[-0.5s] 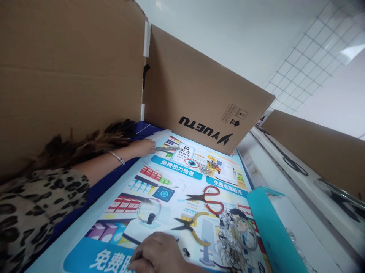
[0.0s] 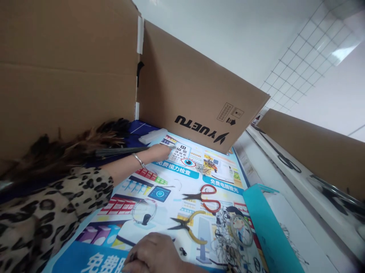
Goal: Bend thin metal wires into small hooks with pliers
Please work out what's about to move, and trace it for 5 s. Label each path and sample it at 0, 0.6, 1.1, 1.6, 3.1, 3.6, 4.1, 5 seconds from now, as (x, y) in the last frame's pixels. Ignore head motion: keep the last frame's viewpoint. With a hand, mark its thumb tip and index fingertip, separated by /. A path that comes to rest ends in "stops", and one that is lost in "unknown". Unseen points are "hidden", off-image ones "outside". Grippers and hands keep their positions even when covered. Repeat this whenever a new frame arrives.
short thin black strip: hidden hidden (131, 254) (155, 227) hidden (136, 246) (138, 243) (141, 241)
left hand: (170, 157)/(171, 153) (175, 166)/(171, 167) (168, 182)/(170, 182) (152, 212)/(144, 220) (85, 164)/(88, 168) unknown
right hand: outside/(124, 266) outside/(123, 266) outside/(124, 265) (146, 228)/(148, 234) (137, 244)/(136, 254) (129, 248)/(132, 255) (123, 253)/(128, 258) (128, 248)/(132, 256)

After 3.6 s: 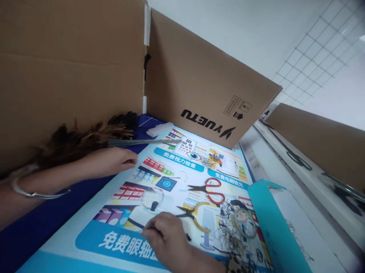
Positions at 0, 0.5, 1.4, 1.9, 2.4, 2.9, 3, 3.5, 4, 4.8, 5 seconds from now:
short thin black strip: (145, 229) (147, 227) (149, 225) (157, 215) (161, 211) (158, 214) (158, 214) (157, 215) (156, 213) stops
right hand: (139, 230)/(141, 237) (133, 234)/(138, 239) (138, 230)/(141, 237) (150, 221)/(148, 228) (154, 216)/(153, 222) (152, 217)/(154, 225) (151, 217)/(153, 225) (150, 218)/(152, 225) (151, 216)/(155, 227) (155, 216)/(156, 226) (154, 217)/(156, 226)

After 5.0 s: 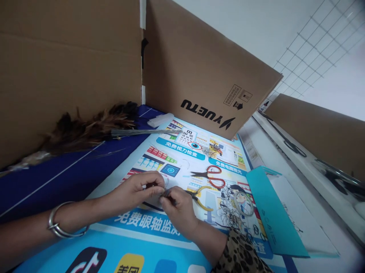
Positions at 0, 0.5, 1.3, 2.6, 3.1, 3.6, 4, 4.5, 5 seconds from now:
short thin black strip: (166, 193) (169, 196) (169, 197) (168, 194) (165, 196) (165, 199) (165, 203) stops
left hand: (163, 186)/(158, 192) (159, 173)/(157, 179) (144, 150)/(144, 154) (164, 196)/(163, 194) (161, 200)/(160, 198) (161, 202)/(161, 204) (163, 204)/(161, 208) (163, 206)/(159, 209) (164, 203)/(158, 207)
right hand: (162, 198)/(164, 206) (164, 198)/(168, 205) (163, 199)/(164, 206) (161, 198)/(166, 206) (157, 200)/(160, 209) (155, 202)/(161, 213) (160, 204)/(162, 213) (157, 207)/(161, 210) (158, 208)/(162, 208)

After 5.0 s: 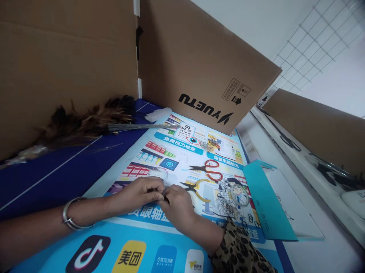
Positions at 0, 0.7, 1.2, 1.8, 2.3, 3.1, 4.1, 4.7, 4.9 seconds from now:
red-handled scissors: (206, 169) (206, 169) (206, 169) (206, 169) (206, 169) (208, 169) (226, 194) (236, 234) (239, 236)
short thin black strip: (164, 195) hidden hidden hidden (168, 190) (170, 190) (177, 194) (213, 205) (218, 207)
left hand: (163, 194)/(158, 199) (165, 194)/(157, 198) (165, 203)/(156, 211) (167, 197)/(161, 209) (169, 192)/(163, 203) (169, 193)/(161, 204) (181, 199)/(170, 210) (214, 211)/(203, 217) (220, 214)/(211, 218)
right hand: (158, 200)/(162, 199) (160, 192)/(159, 194) (158, 201)/(157, 206) (163, 193)/(162, 198) (184, 187)/(182, 179) (214, 175)/(206, 165) (221, 199)/(219, 188) (218, 230)/(228, 226) (221, 232)/(230, 229)

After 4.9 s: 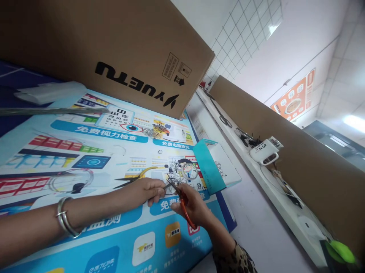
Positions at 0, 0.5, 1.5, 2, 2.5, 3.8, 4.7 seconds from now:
red-handled scissors: (183, 202) (193, 201) (220, 187) (217, 193) (167, 175) (163, 164) (163, 164)
short thin black strip: (166, 187) (176, 187) hidden hidden (133, 181) (126, 182) (122, 191)
left hand: (167, 192)/(160, 198) (177, 192)/(169, 198) unknown
right hand: (169, 206)/(179, 199) (180, 204)/(186, 199) (215, 179)/(216, 187) (211, 185)/(212, 194) (166, 180)/(165, 169) (142, 177)/(140, 171) (116, 194)/(113, 199)

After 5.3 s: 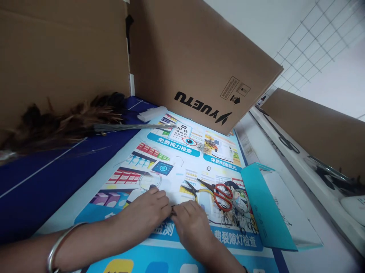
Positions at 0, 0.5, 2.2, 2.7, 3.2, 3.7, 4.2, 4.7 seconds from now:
right hand: (175, 213)/(173, 215) (175, 212)/(170, 217) (224, 203)/(224, 206) (242, 222)/(240, 224) (218, 203)/(216, 207) (166, 224)/(171, 222) (168, 219)/(169, 225) (171, 215)/(169, 221)

